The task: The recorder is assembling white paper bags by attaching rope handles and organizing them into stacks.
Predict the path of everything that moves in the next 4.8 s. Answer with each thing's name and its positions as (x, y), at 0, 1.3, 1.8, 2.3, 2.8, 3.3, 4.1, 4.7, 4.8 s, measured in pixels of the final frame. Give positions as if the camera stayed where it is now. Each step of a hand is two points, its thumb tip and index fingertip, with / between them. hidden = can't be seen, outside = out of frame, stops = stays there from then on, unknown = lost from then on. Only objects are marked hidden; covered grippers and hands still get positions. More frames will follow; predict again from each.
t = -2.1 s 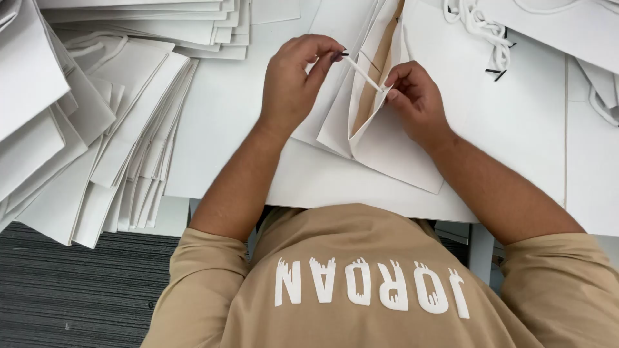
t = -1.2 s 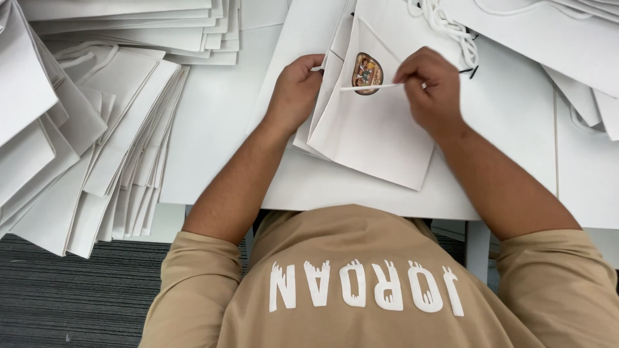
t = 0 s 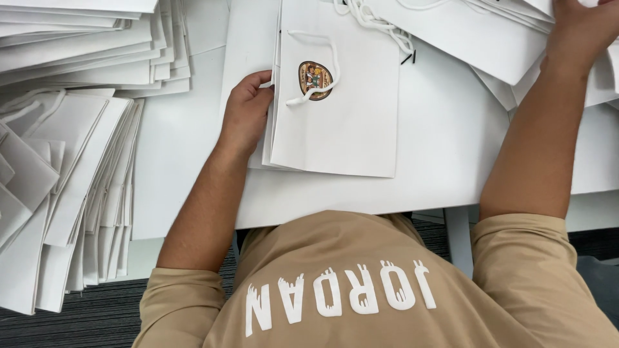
white paper bag with round logo: (334, 89) (341, 88) (343, 89) (342, 88) (341, 89) (340, 87) (347, 88) stops
white rope handle with black tips: (335, 66) (341, 65) (344, 67) (344, 62) (341, 64) (339, 62) (347, 64) stops
pile of flat white paper bags: (542, 24) hidden hidden (611, 51) (571, 44) (544, 38) (605, 45) outside outside
white paper bag with round logo: (464, 29) (464, 29) (464, 29) (464, 29) (492, 22) (487, 39) (502, 19) (548, 34) (511, 11)
left hand: (271, 92)/(281, 75) (277, 93)/(287, 79) (278, 94)/(288, 79) (277, 90)/(287, 76) (275, 94)/(286, 79) (274, 93)/(284, 77) (281, 94)/(290, 79) stops

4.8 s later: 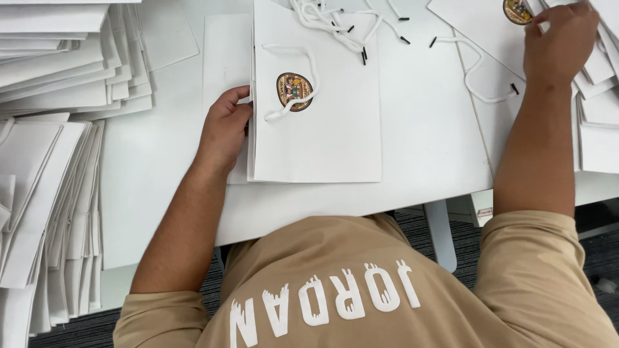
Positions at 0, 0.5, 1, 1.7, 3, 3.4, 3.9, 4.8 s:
white paper bag with round logo: (316, 95) (300, 97) (308, 120) (317, 123) (311, 128) stops
white rope handle with black tips: (314, 70) (301, 65) (303, 90) (313, 112) (315, 108) hidden hidden hidden
white rope handle with black tips: (470, 72) (423, 47) (247, 47) (276, 61) hidden (247, 65) (248, 74) (251, 77)
pile of flat white paper bags: (600, 58) (561, 16) hidden hidden hidden hidden hidden hidden
left hand: (251, 105)/(259, 89) (235, 102)/(244, 79) (249, 115)/(251, 90) (265, 73)/(273, 74) (255, 79)/(255, 67) (258, 78)/(255, 63) (260, 73)/(266, 60) (258, 75)/(265, 57)
right hand: (534, 31)/(541, 27) (438, 46)/(443, 42) (298, 48)/(274, 36) (296, 83)/(301, 65) (285, 63)/(278, 58) (281, 57)/(281, 53) (274, 64)/(273, 57) (281, 70)/(278, 65)

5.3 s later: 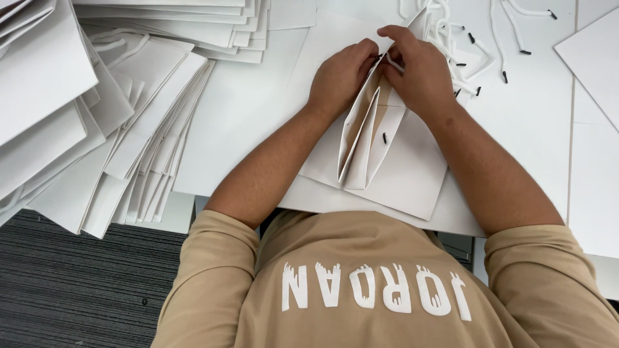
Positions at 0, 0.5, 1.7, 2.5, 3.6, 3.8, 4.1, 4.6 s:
white rope handle with black tips: (393, 62) (308, 35) (346, 81) (352, 81) (356, 79) (370, 61) (348, 127) (315, 113)
left hand: (371, 57)/(372, 57) (191, 31)/(195, 22) (338, 121)/(345, 110) (347, 122)/(368, 103) (352, 125)/(355, 115) (402, 129)/(390, 126) (397, 138)/(393, 88) (308, 108)/(298, 129)
right hand: (385, 68)/(384, 32) (384, 65)/(387, 25) (385, 66)/(386, 32) (387, 65)/(385, 33) (385, 65)/(383, 34) (388, 67)/(385, 35) (385, 69)/(382, 48) (386, 67)/(384, 52)

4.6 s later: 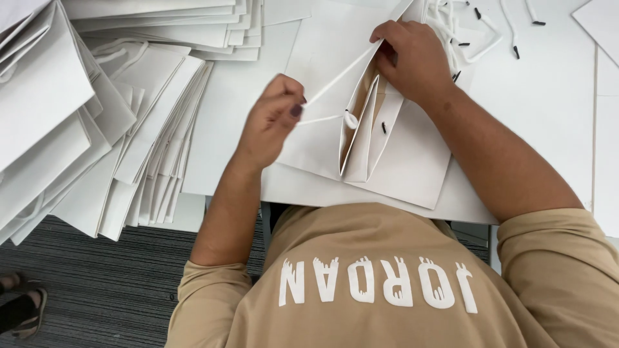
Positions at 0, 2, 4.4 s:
white paper bag with round logo: (399, 114) outside (28, 94)
white rope handle with black tips: (305, 108) outside hidden
left hand: (295, 104)/(290, 125) outside (352, 175)/(349, 138)
right hand: (381, 56)/(377, 40) outside outside

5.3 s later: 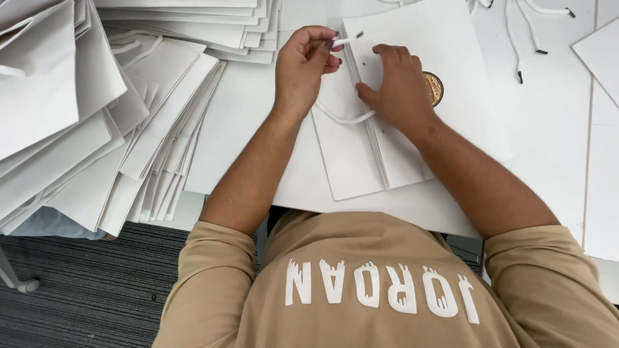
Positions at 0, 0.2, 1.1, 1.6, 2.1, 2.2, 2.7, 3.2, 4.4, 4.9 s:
white paper bag with round logo: (430, 92) (432, 92) (435, 95) (433, 93) (433, 93) (434, 95) (427, 106) (440, 101) (450, 89) (450, 87)
white rope handle with black tips: (329, 114) (345, 111) (365, 119) (372, 118) (371, 120) (371, 122) (368, 129) (367, 116) hidden (425, 74)
left hand: (327, 42)/(334, 34) (342, 51)/(351, 41) (386, 46)/(391, 31) (391, 50)/(393, 39) (384, 51)/(377, 35) (385, 58)/(381, 40) (392, 65)/(392, 56) (394, 50)/(399, 36) (387, 73)/(396, 28) (396, 83)/(382, 27)
right hand: (361, 91)/(380, 49) (401, 63)/(403, 44) (411, 64)/(402, 59) (414, 64)/(403, 57) (410, 67)/(397, 47) (408, 68)/(394, 49) (415, 78)/(403, 61) (411, 57)/(404, 55) unknown

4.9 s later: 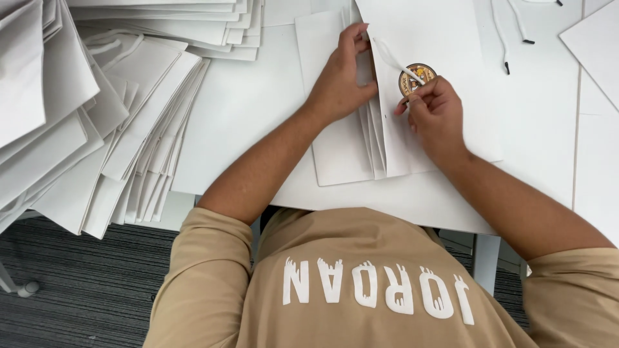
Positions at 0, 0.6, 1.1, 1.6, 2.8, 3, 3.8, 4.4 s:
white paper bag with round logo: (433, 85) (433, 76) (433, 75) (432, 76) (434, 76) (431, 76) (386, 91) (387, 94)
white rope handle with black tips: (408, 72) (417, 69) (418, 67) (423, 68) (427, 70) (410, 67) hidden hidden
left hand: (380, 82)/(363, 26) (381, 135)/(390, 78) (381, 128)/(386, 80) (378, 123)/(382, 83) (368, 95)/(358, 56) (366, 93)/(352, 62) (358, 99)/(358, 50) (364, 96)/(353, 41)
right hand: (415, 96)/(417, 94) (403, 101)/(397, 94) (399, 102)/(406, 96) (394, 109)/(400, 105) (437, 74)/(439, 58) (414, 81)/(415, 63) (393, 91)/(378, 63) (397, 92)/(377, 50)

